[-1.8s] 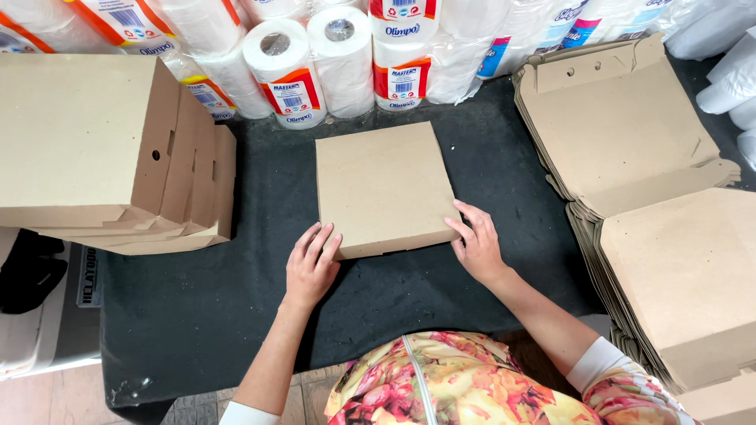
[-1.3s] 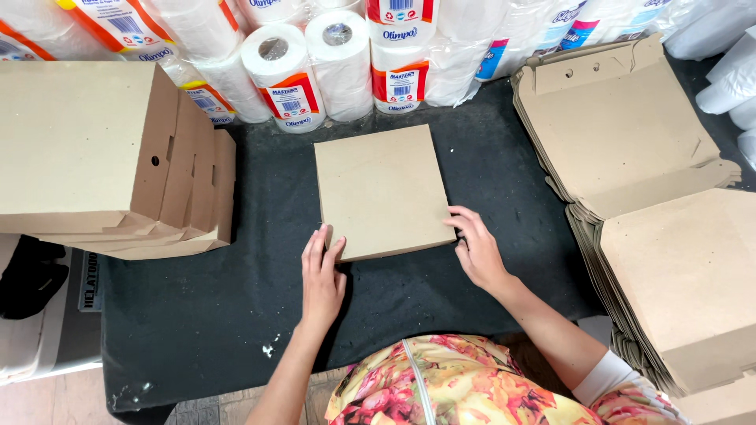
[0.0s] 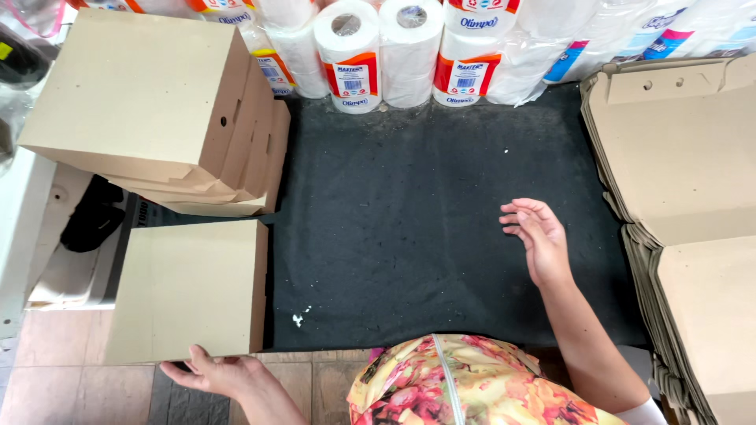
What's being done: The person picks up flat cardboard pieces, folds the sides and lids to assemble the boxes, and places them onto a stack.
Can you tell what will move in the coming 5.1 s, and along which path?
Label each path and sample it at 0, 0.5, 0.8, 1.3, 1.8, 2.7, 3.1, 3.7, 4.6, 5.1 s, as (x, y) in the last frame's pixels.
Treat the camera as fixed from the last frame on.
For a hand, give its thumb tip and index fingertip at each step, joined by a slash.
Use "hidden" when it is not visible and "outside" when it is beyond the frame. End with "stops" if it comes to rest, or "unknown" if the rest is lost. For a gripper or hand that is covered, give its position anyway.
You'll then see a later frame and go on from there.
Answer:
brown cardboard pizza box: (189, 292) (183, 275) stops
brown cardboard pizza box: (703, 227) (703, 227) (703, 227) (736, 219) (738, 218) (740, 215) (741, 216) outside (586, 268) (547, 171)
left hand: (192, 348)/(160, 368) (170, 345)/(150, 361) (334, 258)/(320, 240) (404, 242)/(404, 223) (410, 246)/(407, 222) (408, 245)/(407, 222) (408, 246)/(407, 223) (408, 247)/(409, 226) (417, 220)/(407, 184) (380, 219)/(391, 211)
right hand: (520, 214)/(514, 204) (544, 214)/(541, 203) (621, 175)/(630, 166) (612, 179)/(626, 168) (615, 179)/(622, 169) (644, 167)/(648, 138) (623, 159)/(628, 138) (721, 157)/(711, 164) outside outside

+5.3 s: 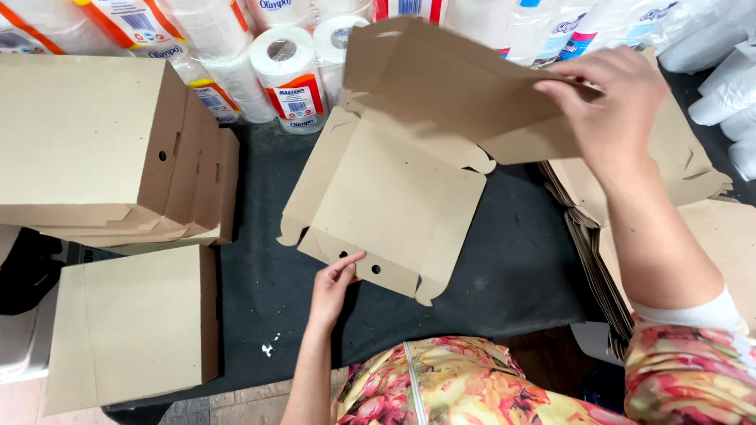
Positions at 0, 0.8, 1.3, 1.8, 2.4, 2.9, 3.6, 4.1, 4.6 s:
brown cardboard pizza box: (419, 142) (403, 140) (399, 138) (384, 137) stops
left hand: (353, 264)/(364, 253) (407, 277)/(415, 255) (397, 292)/(402, 278) (387, 284)/(382, 261) (415, 263)/(407, 243) (415, 260)/(406, 244) (414, 262)/(410, 254) (321, 273)/(316, 260) (351, 246)/(351, 245)
right hand: (534, 77)/(549, 75) (476, 159)/(481, 141) (453, 125)/(462, 104) (453, 131)/(454, 115) (484, 240)/(478, 231) (463, 232)/(460, 227) (454, 233)/(454, 228) (454, 231)/(458, 215) (453, 231)/(458, 215)

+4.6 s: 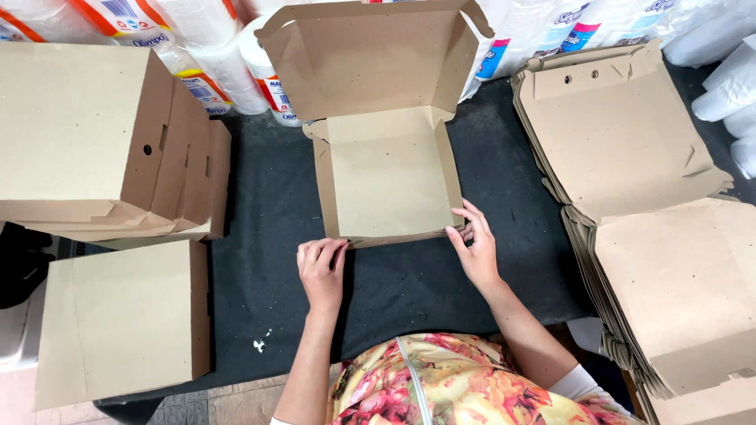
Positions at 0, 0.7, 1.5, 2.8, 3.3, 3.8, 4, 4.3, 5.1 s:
brown cardboard pizza box: (380, 132) (382, 128) (405, 181) (417, 166) (413, 163) (405, 164) (406, 161) (390, 181) (353, 190)
left hand: (345, 242)/(345, 241) (348, 240)/(349, 230) (362, 286)/(353, 265) (380, 239)/(367, 226) (374, 240)/(367, 229) (373, 241)/(367, 230) (365, 238)/(364, 231) (330, 247)/(337, 246) (387, 245)/(395, 240)
right hand: (450, 227)/(455, 211) (450, 227)/(453, 213) (468, 166)/(476, 156) (422, 232)/(422, 224) (423, 212)/(421, 228) (395, 216)/(401, 230) (399, 218)/(403, 235) (432, 243)/(432, 246) (505, 238)/(509, 228)

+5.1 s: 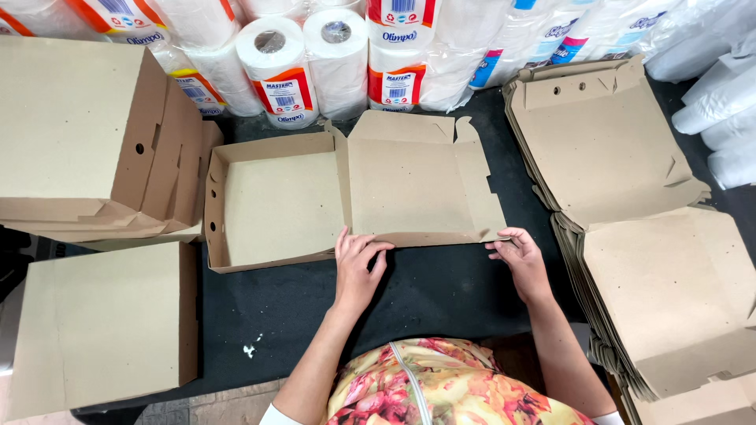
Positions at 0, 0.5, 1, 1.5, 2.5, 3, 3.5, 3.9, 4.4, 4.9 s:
brown cardboard pizza box: (348, 195) (351, 194) (346, 193) (352, 196) (409, 168) (337, 147) (310, 182) (306, 185) (309, 182) (317, 180)
left hand: (382, 250)/(391, 245) (389, 251)/(394, 248) (392, 252)/(393, 248) (367, 248)/(383, 267) (380, 22)/(398, 25) (150, 197)/(190, 124) (212, 291)/(211, 242) (294, 278)/(296, 264) (319, 246)/(315, 241) (340, 235)/(333, 233)
right hand: (497, 244)/(501, 234) (481, 237)/(485, 234) (474, 237)/(478, 236) (496, 223)/(499, 208) (576, 196)/(596, 156) (471, 231)/(468, 208) (404, 229)/(423, 228) (406, 232)/(414, 221) (409, 224)/(416, 222) (406, 230)/(413, 226)

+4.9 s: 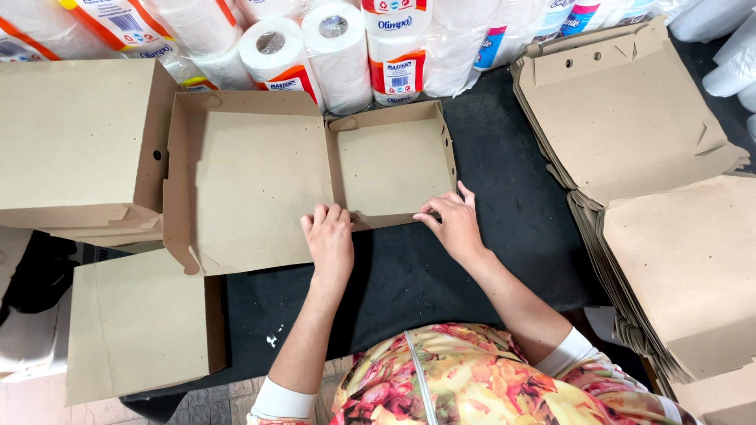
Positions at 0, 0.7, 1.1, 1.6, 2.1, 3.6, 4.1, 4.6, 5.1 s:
brown cardboard pizza box: (326, 175) (417, 173) (416, 173) (417, 171) (415, 170) (408, 177) (396, 173) (403, 169) (394, 172)
left hand: (353, 227)/(346, 226) (360, 261)/(370, 239) (363, 252)/(361, 238) (285, 256)/(282, 254) (294, 251)/(293, 251) (287, 238)/(267, 238) (296, 163)/(227, 138) (338, 203)/(326, 149) (312, 229)/(320, 213)
right hand: (416, 218)/(423, 214) (519, 205)/(525, 204) (392, 247)/(387, 248) (394, 234)/(389, 231) (391, 225)/(388, 219) (379, 248)/(372, 244) (515, 182)/(537, 146) (485, 201)/(469, 198) (478, 198)/(468, 189)

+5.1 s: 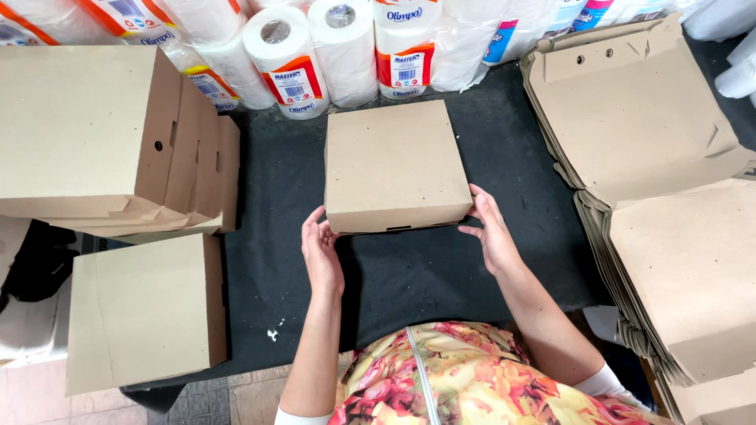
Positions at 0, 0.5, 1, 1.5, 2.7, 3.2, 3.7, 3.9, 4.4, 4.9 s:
brown cardboard pizza box: (396, 168) (394, 167) (390, 171) (369, 174) (104, 331) (115, 308) (125, 300) stops
left hand: (312, 224)/(320, 207) (328, 216)/(314, 211) (337, 233)/(333, 232) (322, 233)/(307, 230) (137, 396)/(142, 414) (132, 376)/(104, 406) unknown
right hand: (481, 196)/(470, 187) (458, 203)/(468, 186) (447, 222)/(458, 199) (437, 217)/(445, 191) (443, 205)/(430, 196) (447, 208)/(435, 199) (460, 214)/(454, 203) (483, 192)/(484, 179) (565, 147)/(582, 138) (582, 140)/(584, 140)

